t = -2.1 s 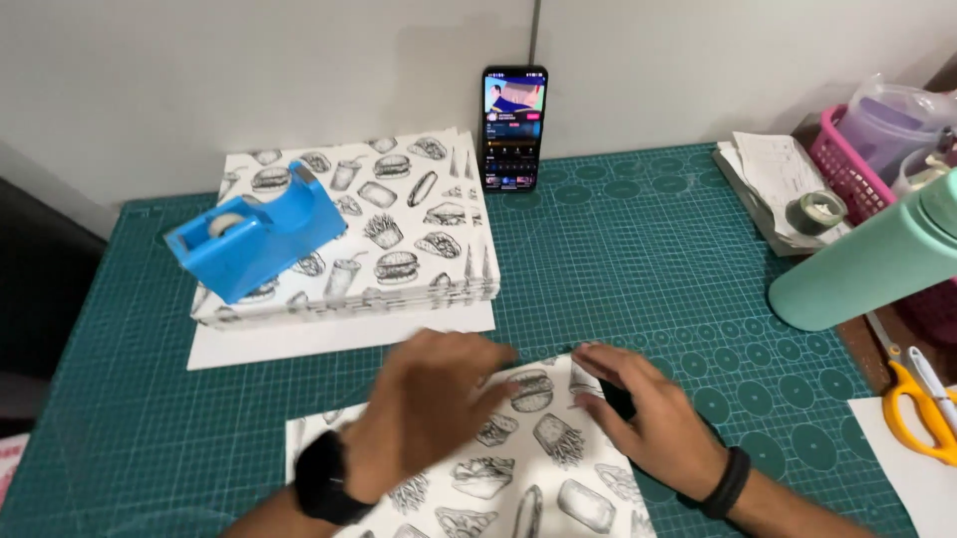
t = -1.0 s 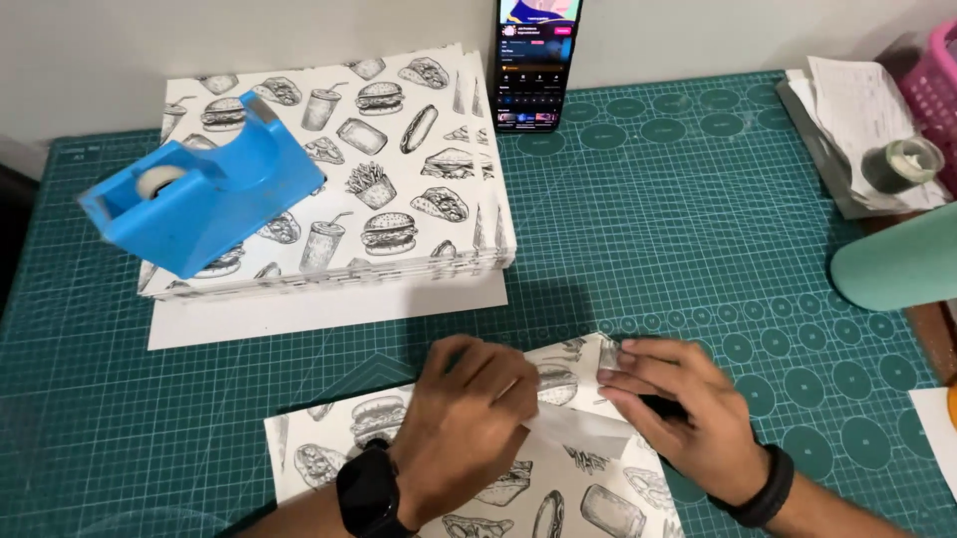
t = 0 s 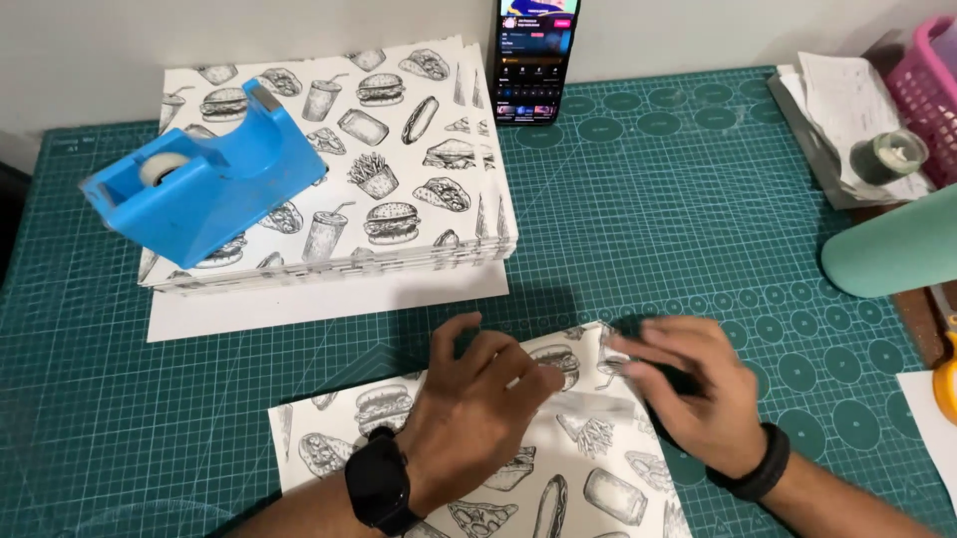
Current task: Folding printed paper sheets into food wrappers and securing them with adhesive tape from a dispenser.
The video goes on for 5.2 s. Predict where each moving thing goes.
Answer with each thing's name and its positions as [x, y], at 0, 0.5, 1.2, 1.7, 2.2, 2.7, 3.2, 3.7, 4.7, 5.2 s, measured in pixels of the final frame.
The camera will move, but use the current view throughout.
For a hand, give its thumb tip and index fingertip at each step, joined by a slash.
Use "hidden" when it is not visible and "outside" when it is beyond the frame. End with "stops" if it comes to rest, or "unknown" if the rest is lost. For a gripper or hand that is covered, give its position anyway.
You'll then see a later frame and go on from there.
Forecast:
right hand: [630, 372]/[646, 334] [644, 382]/[651, 357] [615, 373]/[629, 330] [616, 371]/[631, 329] [610, 373]/[625, 325] [610, 375]/[620, 347] [622, 364]/[633, 330] [640, 367]/[650, 348] [639, 371]/[645, 346] [635, 388]/[658, 375]

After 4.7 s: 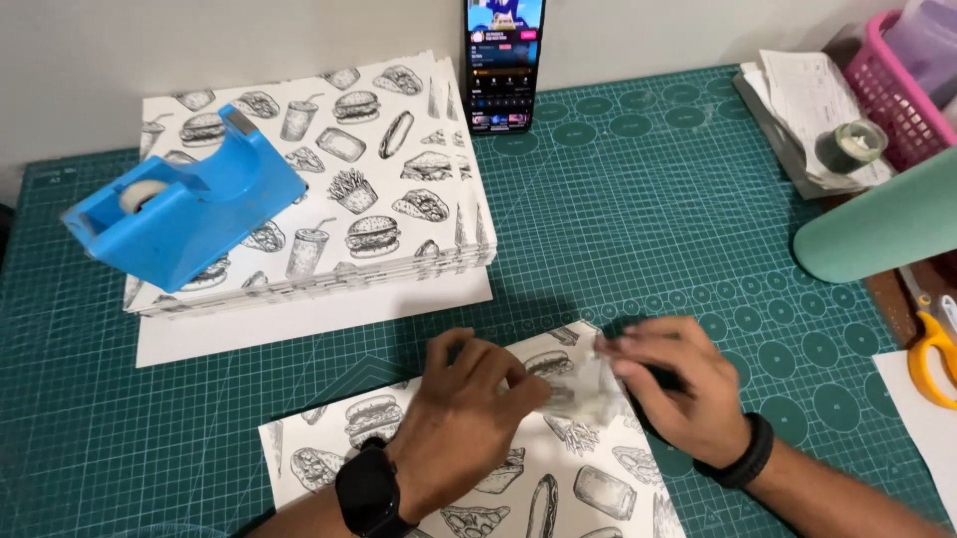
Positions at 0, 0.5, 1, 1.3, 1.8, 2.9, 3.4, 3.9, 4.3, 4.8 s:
right hand: [621, 369]/[624, 345] [618, 387]/[637, 372] [600, 385]/[610, 359] [609, 369]/[615, 346] [622, 379]/[630, 362] [623, 379]/[633, 364] [611, 385]/[629, 369] [601, 381]/[613, 351] [598, 374]/[610, 338] [609, 366]/[615, 341]

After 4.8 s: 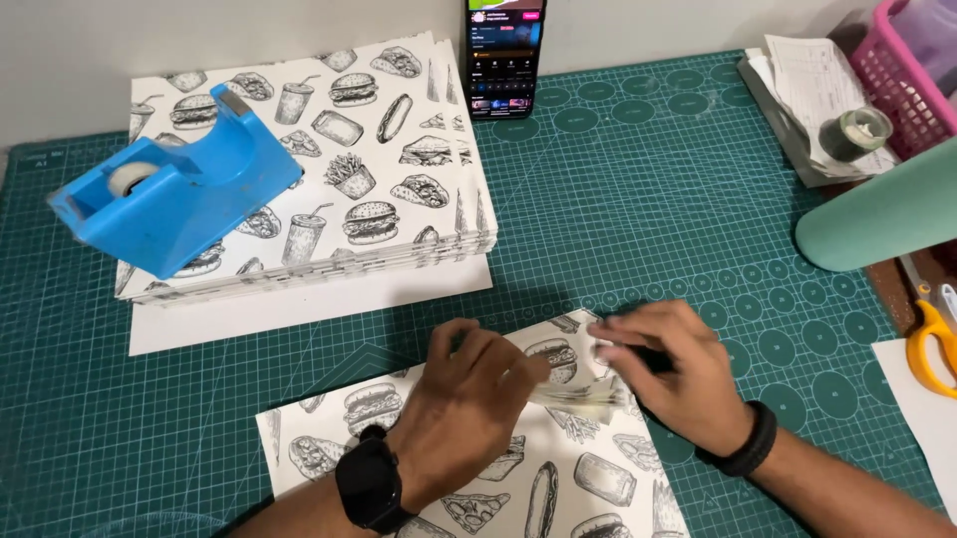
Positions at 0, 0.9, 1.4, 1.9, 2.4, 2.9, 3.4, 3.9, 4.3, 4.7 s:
bunch of food-print paper sheets: [470, 456] [473, 454] [474, 454] [473, 445] [514, 354] [498, 360] [483, 391] [465, 418] [464, 425] [468, 426]
left hand: [492, 373]/[537, 376] [497, 377]/[539, 379] [525, 374]/[534, 376] [521, 378]/[538, 373] [528, 344]/[523, 356] [520, 363]/[523, 369] [561, 380]/[531, 388] [562, 402]/[536, 389] [551, 396]/[535, 382] [532, 380]/[537, 380]
right hand: [611, 353]/[617, 327] [628, 359]/[635, 347] [616, 370]/[629, 354] [615, 367]/[626, 350] [602, 351]/[616, 335] [591, 354]/[609, 334] [597, 363]/[608, 327] [597, 366]/[607, 331] [623, 360]/[628, 338] [605, 367]/[614, 343]

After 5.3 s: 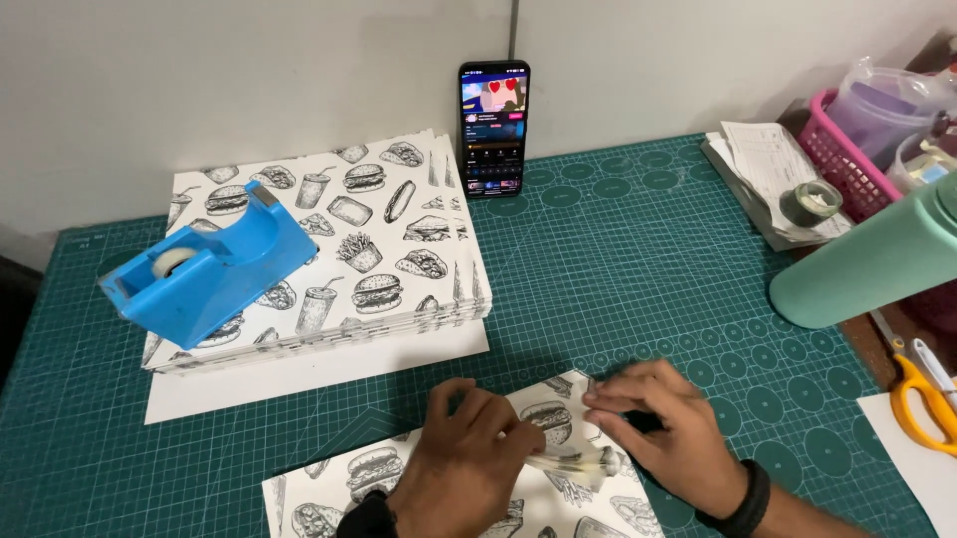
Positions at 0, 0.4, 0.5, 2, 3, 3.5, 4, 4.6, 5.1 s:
left hand: [518, 430]/[530, 445] [512, 429]/[528, 433] [520, 435]/[534, 432] [515, 438]/[534, 431] [497, 434]/[537, 426] [507, 433]/[533, 436] [528, 438]/[536, 434] [519, 439]/[534, 433] [503, 438]/[535, 441]
right hand: [593, 423]/[595, 393] [616, 412]/[613, 385] [594, 423]/[599, 385] [597, 428]/[607, 399] [595, 416]/[603, 385] [617, 421]/[619, 397] [614, 433]/[620, 423] [612, 434]/[623, 416] [598, 425]/[606, 399]

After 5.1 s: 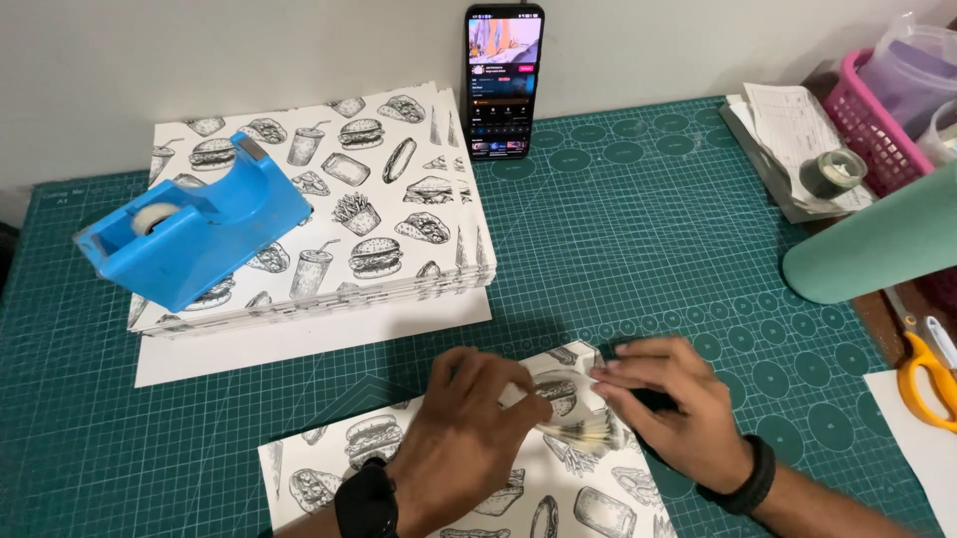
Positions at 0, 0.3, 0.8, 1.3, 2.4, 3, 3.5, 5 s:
right hand: [603, 397]/[613, 372] [624, 391]/[625, 366] [626, 406]/[634, 397] [605, 401]/[613, 377] [603, 399]/[611, 374] [619, 401]/[627, 388] [612, 407]/[622, 387] [602, 401]/[610, 381]

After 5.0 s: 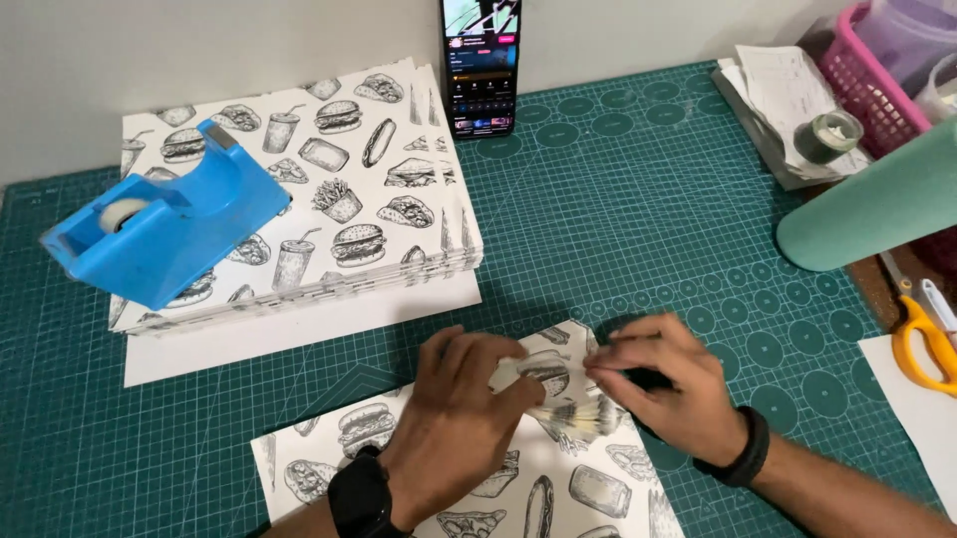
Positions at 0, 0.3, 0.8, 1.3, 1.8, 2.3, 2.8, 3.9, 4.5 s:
bunch of food-print paper sheets: [467, 469] [465, 467] [467, 469] [468, 466] [469, 470] [460, 481] [456, 488] [479, 460] [497, 442]
left hand: [510, 392]/[532, 392] [495, 390]/[536, 383] [501, 393]/[539, 390] [516, 394]/[536, 396] [524, 396]/[532, 395] [525, 401]/[536, 379] [542, 419]/[545, 420] outside/[218, 494] outside/[244, 526]
right hand: [594, 380]/[601, 359] [597, 375]/[605, 332] [606, 371]/[618, 336] [610, 382]/[619, 364] [596, 379]/[601, 359] [593, 428]/[623, 396] [595, 446]/[598, 355] [616, 403]/[578, 384] [690, 408]/[669, 364]

